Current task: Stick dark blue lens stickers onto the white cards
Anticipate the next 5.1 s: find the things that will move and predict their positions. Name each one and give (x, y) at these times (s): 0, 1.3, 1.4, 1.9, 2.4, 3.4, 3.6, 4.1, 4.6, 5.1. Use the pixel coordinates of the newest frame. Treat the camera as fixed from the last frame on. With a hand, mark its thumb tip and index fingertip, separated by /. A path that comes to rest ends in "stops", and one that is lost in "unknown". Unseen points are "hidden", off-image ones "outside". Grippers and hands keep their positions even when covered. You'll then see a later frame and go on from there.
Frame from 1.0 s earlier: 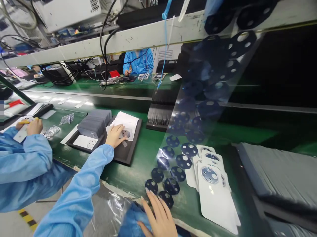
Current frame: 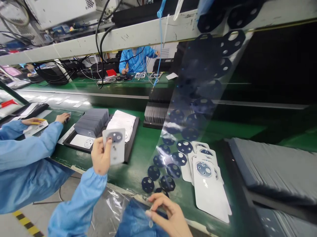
white card: (114, 145) (163, 214) stops
left hand: (111, 140)/(108, 140) (151, 191)/(152, 187) (150, 190)/(152, 187) (152, 189)/(155, 188) (151, 191)/(155, 190) (152, 190)/(156, 190) (153, 190)/(155, 189) (153, 190)/(157, 191) stops
right hand: (148, 212)/(152, 213) (168, 198)/(176, 208) (169, 198)/(177, 208) (168, 196)/(177, 206) (168, 197)/(177, 208) stops

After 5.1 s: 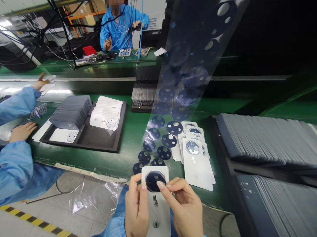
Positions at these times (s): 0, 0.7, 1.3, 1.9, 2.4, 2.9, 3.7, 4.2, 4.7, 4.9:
white card: (156, 202) (157, 202) (159, 199) (163, 205) (155, 195) (204, 170) (203, 167) stops
white card: (104, 121) (104, 121) (104, 121) (104, 121) (104, 121) (104, 121) (104, 139) (131, 194) (135, 194) (136, 194)
dark blue lens sticker: (156, 182) (154, 184) (155, 181) (160, 186) (151, 175) (203, 153) (200, 151) stops
dark blue lens sticker: hidden hidden hidden hidden hidden (153, 178) (153, 178) (160, 184) (158, 185) (155, 188)
left hand: (144, 182)/(147, 179) (146, 182)/(146, 188) (154, 185)/(152, 182) (160, 192)/(155, 188) (148, 174)/(145, 178) (112, 132)/(112, 122) (107, 129)/(104, 128) (139, 181)/(135, 182) (137, 185)/(133, 189) (136, 184)/(133, 187)
right hand: (160, 184)/(170, 193) (159, 185)/(167, 196) (159, 181)/(156, 177) (162, 175)/(161, 187) (155, 186)/(154, 167) (203, 165)/(215, 156) (151, 184)/(150, 166) (158, 183)/(156, 174) (160, 186)/(157, 179) (164, 188)/(158, 188)

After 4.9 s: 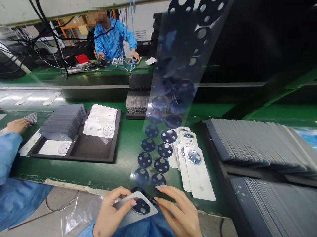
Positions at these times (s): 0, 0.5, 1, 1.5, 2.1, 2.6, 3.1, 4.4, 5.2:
white card: (135, 209) (126, 199) (149, 218) (156, 222) (156, 223) (156, 224) (155, 223) (154, 214) (200, 173)
dark blue lens sticker: (154, 199) (164, 222) (155, 207) (154, 199) (154, 200) (154, 200) (153, 199) (152, 190) (195, 157)
left hand: (134, 197)/(131, 201) (124, 183)/(121, 187) (139, 192)/(141, 189) (144, 196)/(144, 189) (143, 198)/(143, 191) (142, 199)/(145, 195) (146, 199)/(146, 192) (141, 185)/(142, 192) (108, 133)/(106, 122)
right hand: (163, 199)/(156, 200) (165, 214)/(169, 213) (155, 198)/(157, 200) (159, 195)/(161, 200) (159, 196)/(161, 200) (159, 197)/(160, 201) (158, 198)/(159, 201) (157, 199)/(153, 186) (136, 186)/(139, 166)

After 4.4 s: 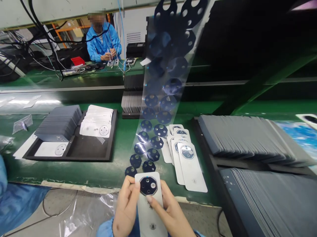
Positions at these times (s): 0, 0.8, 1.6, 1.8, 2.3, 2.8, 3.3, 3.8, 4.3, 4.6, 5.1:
white card: (151, 207) (195, 166) stops
white card: (95, 129) (95, 129) (97, 134) (111, 173) (135, 213) (147, 221) (142, 206) (159, 211) (157, 214) (158, 213) (158, 211)
dark blue lens sticker: (148, 186) (189, 152) stops
dark blue lens sticker: (131, 172) (131, 172) (136, 171) (140, 168) (150, 162) (150, 183) (173, 181) (157, 192) (159, 196) (159, 194) (159, 192)
left hand: (137, 180)/(138, 187) (105, 133)/(103, 123) (96, 132)/(94, 130) (113, 158)/(112, 154) (136, 202)/(141, 174) (145, 217)/(149, 184) (141, 187)/(141, 175) (149, 192)/(151, 183) (150, 192)/(155, 181) (152, 192)/(157, 183) (152, 190)/(156, 180)
right hand: (152, 192)/(149, 181) (132, 182)/(135, 162) (135, 174)/(134, 162) (141, 172)/(135, 163) (154, 168)/(150, 163) (159, 189)/(160, 179) (173, 180)/(176, 185) (159, 188)/(162, 193) (159, 190)/(162, 195) (160, 189)/(163, 194) (160, 186)/(164, 192)

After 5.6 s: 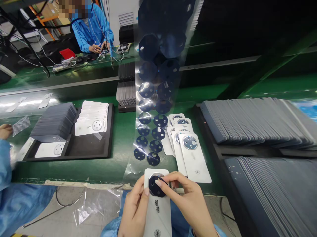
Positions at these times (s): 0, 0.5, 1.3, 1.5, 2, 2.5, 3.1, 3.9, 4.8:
white card: (158, 205) (157, 206) (163, 212) (160, 206) (197, 163) (195, 160) stops
white card: (91, 126) (91, 126) (91, 126) (91, 126) (91, 126) (91, 126) (89, 128) (120, 176) (143, 201)
dark blue lens sticker: (158, 186) (157, 187) (159, 193) (153, 185) (191, 147) stops
dark blue lens sticker: (154, 159) (154, 159) (154, 159) (154, 159) (154, 159) (154, 159) (156, 159) (161, 164) (166, 198)
left hand: (150, 185)/(154, 173) (155, 188)/(154, 180) (166, 196)/(156, 185) (153, 185)/(147, 181) (103, 137)/(100, 126) (97, 130)/(92, 118) (101, 134)/(95, 119) (114, 152)/(141, 158) (140, 179)/(136, 179)
right hand: (159, 181)/(163, 186) (159, 183)/(162, 188) (163, 179)/(164, 193) (162, 183)/(158, 179) (196, 163)/(204, 153) (153, 170)/(159, 146) (160, 162)/(152, 156) (164, 165)/(161, 155) (169, 193)/(176, 197)

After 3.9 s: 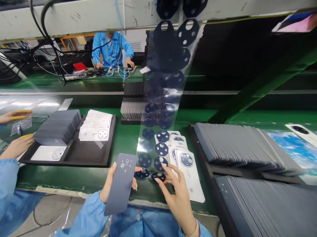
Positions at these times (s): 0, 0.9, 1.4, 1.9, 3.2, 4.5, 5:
white card: (120, 184) (140, 212) (150, 226) (152, 225) (152, 221) (155, 219) (152, 224)
dark blue lens sticker: (158, 176) (163, 210) (152, 209) (152, 206) (152, 202) (151, 197) (150, 202)
left hand: (117, 159)/(141, 169) (139, 189)/(135, 189) (139, 202)/(144, 191) (140, 201)/(145, 193) (141, 196)/(146, 192) (147, 205)/(146, 195) (146, 200)/(144, 196)
right hand: (162, 178)/(160, 167) (167, 203)/(172, 209) (156, 207)/(162, 213) (156, 203)/(162, 212) (156, 198)/(162, 206) (155, 200)/(169, 181) (156, 198)/(151, 185)

